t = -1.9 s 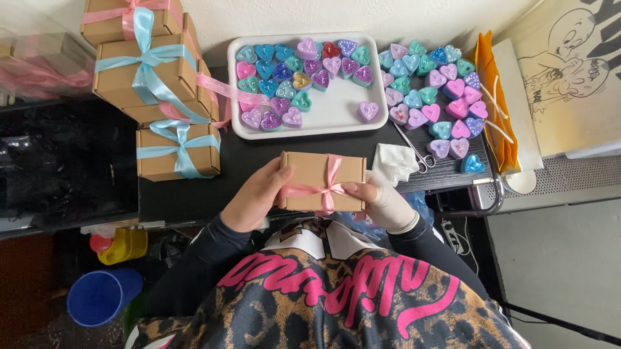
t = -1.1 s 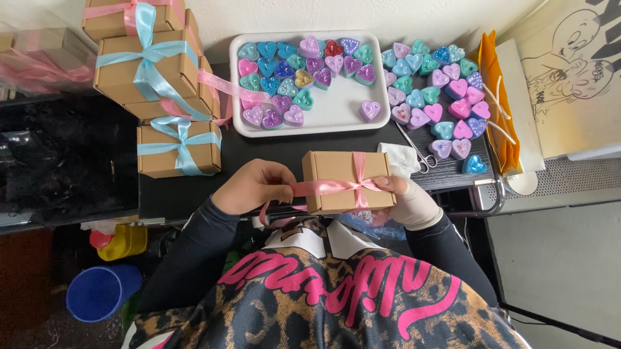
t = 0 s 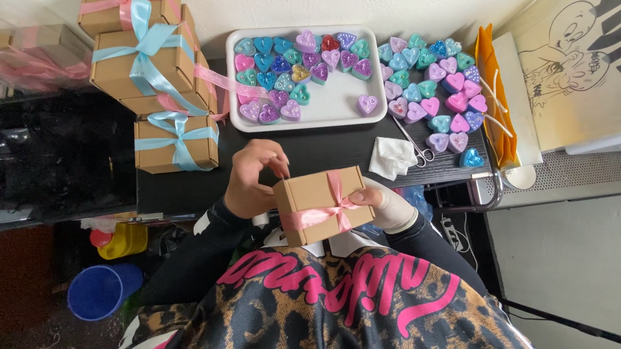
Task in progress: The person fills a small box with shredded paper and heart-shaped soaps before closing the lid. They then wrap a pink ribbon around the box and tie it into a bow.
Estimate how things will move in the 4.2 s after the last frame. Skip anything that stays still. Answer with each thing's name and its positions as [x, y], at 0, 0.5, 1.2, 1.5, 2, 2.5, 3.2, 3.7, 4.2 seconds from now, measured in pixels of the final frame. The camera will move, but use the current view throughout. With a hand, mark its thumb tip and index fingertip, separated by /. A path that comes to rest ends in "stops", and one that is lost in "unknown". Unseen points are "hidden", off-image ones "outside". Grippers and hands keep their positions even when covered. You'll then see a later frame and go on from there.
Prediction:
small cardboard box: [323, 205] [315, 213] [316, 180] [315, 176] [304, 169] [317, 171] [313, 167] [314, 166] [309, 168]
pink satin ribbon: [339, 207] [330, 217] [317, 187] [316, 181] [309, 175] [320, 173] [340, 172] [351, 170] [329, 177]
left hand: [298, 183]/[276, 155] [304, 190]/[313, 175] [298, 180]/[291, 150] [296, 172]/[292, 151] [289, 167]/[277, 145] [308, 172]/[281, 137] [345, 178]/[348, 156] [337, 172]/[342, 160] [317, 166]/[327, 158]
right hand: [355, 196]/[328, 184] [349, 206]/[315, 192] [344, 183]/[330, 185] [344, 181]/[343, 183] [354, 169]/[361, 182] [354, 169]/[369, 180] [356, 172]/[354, 180] [395, 165]/[402, 178] [352, 189]/[350, 165]

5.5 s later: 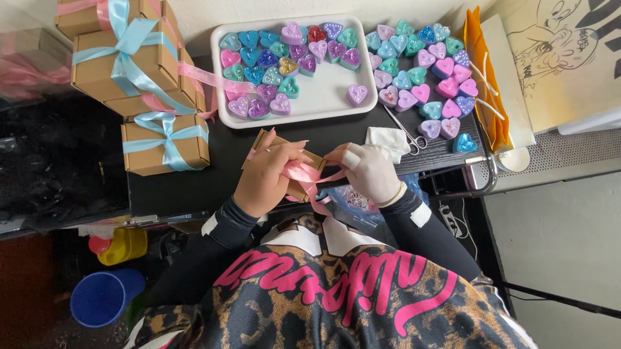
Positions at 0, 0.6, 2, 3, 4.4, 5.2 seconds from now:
pink satin ribbon: [305, 175] [306, 168] [312, 175] [319, 173] [296, 167] [288, 165]
left hand: [289, 163]/[303, 157] [290, 160]/[297, 149] [309, 162]/[315, 124] [311, 169]/[311, 156] [293, 156]/[308, 137] [267, 157]/[268, 138]
right hand: [337, 164]/[330, 156] [362, 186]/[366, 188] [321, 187]/[313, 182] [315, 172]/[318, 165] [322, 181]/[322, 162] [319, 174]/[322, 167]

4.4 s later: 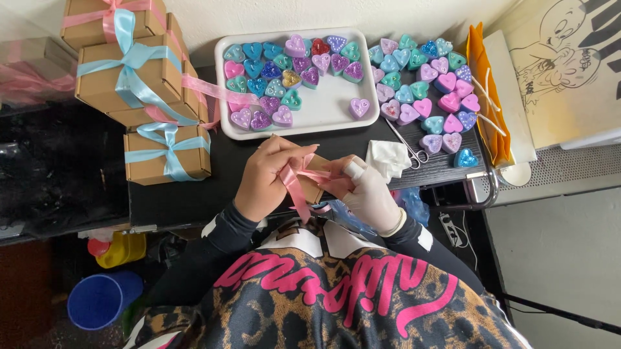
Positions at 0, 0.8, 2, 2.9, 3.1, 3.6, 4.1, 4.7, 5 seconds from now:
small cardboard box: [294, 171] [293, 170] [299, 168] [307, 173] [307, 173] [307, 172] [308, 174] stops
pink satin ribbon: [301, 174] [292, 171] [308, 166] [314, 170] [315, 171] [317, 168] [318, 169] [322, 172] [323, 174]
left hand: [298, 163]/[313, 145] [272, 163]/[274, 145] [303, 175]/[300, 166] [311, 173]/[311, 172] [313, 173]/[312, 172] [315, 173]/[309, 173] [314, 174]/[311, 173] stops
right hand: [326, 188]/[326, 169] [323, 181]/[326, 174] [343, 166]/[344, 164] [319, 191]/[321, 170] [319, 187]/[324, 172] [323, 183]/[330, 174] [318, 190]/[328, 171] [320, 194]/[331, 173] [333, 187]/[338, 181]

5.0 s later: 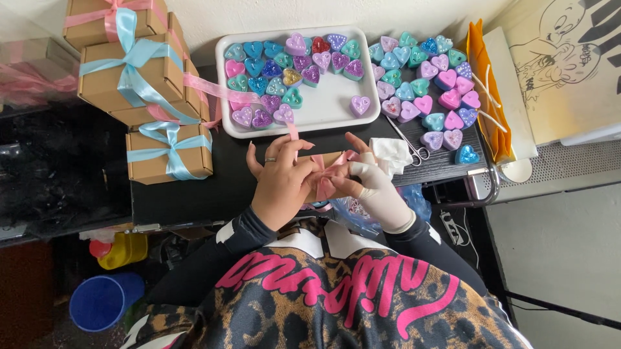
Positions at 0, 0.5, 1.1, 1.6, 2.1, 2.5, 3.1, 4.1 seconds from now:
pink satin ribbon: [323, 174] [327, 172] [317, 177] [309, 170] [316, 183] stops
left hand: [318, 175]/[315, 173] [319, 173]/[315, 173] [315, 169]/[318, 169] [295, 176]/[272, 171] [286, 196]/[275, 201] [283, 194]/[273, 199] [271, 182]/[299, 207] [273, 190]/[283, 208]
right hand: [334, 187]/[338, 180] [335, 205]/[341, 188] [339, 196]/[344, 173] [321, 196]/[335, 172] [344, 180]/[343, 172] [353, 195]/[333, 185] [349, 190]/[335, 184] [350, 194]/[322, 181]

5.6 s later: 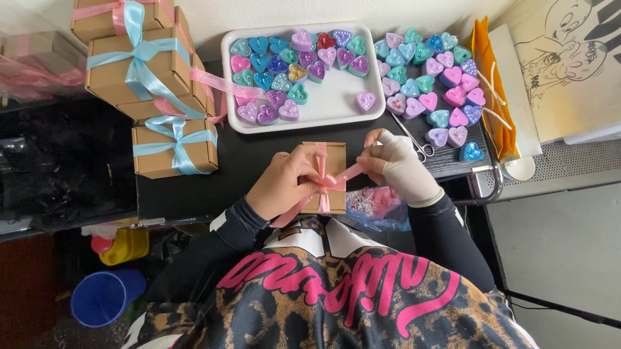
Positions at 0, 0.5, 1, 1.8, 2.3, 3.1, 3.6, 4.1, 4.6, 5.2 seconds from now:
small cardboard box: [322, 177] [322, 177] [322, 177] [322, 177] [322, 177] [322, 177] [322, 177] [322, 177] [322, 177] [337, 162]
pink satin ribbon: [325, 182] [313, 187] [327, 180] [331, 177] [329, 181] [326, 177] [325, 179] [330, 179] [332, 174] [336, 171]
left hand: [324, 185]/[319, 156] [327, 188]/[333, 172] [320, 179]/[331, 168] [327, 180]/[331, 149] [332, 183]/[327, 154] [292, 190]/[294, 163] [296, 190]/[297, 188] [289, 205]/[283, 216] [298, 214]/[290, 221] [313, 164]/[314, 151]
right hand: [360, 161]/[366, 150] [310, 182]/[322, 172] [341, 184]/[355, 173] [332, 178]/[347, 160] [332, 194]/[330, 174] [348, 166]/[354, 169] [344, 168]/[352, 169] [350, 160]/[359, 164] [349, 156]/[358, 158] [363, 155]/[360, 136]

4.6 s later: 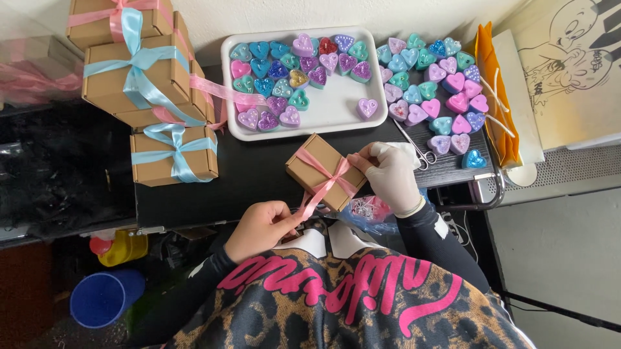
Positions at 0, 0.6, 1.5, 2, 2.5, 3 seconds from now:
small cardboard box: [326, 174] [333, 171] [334, 172] [327, 173] [300, 173] [167, 162]
pink satin ribbon: [333, 178] [337, 175] [340, 173] [337, 175] [308, 172] [184, 152]
left hand: [298, 218]/[291, 225] [314, 168]/[315, 156] [334, 173]/[339, 161] [331, 188]/[334, 158] [299, 209]/[295, 146] [176, 191]/[142, 124]
right hand: [350, 160]/[359, 162] [364, 159]/[361, 141] [348, 155]/[359, 155] [355, 156]/[358, 139] [329, 225]/[351, 142] [276, 196]/[295, 140]

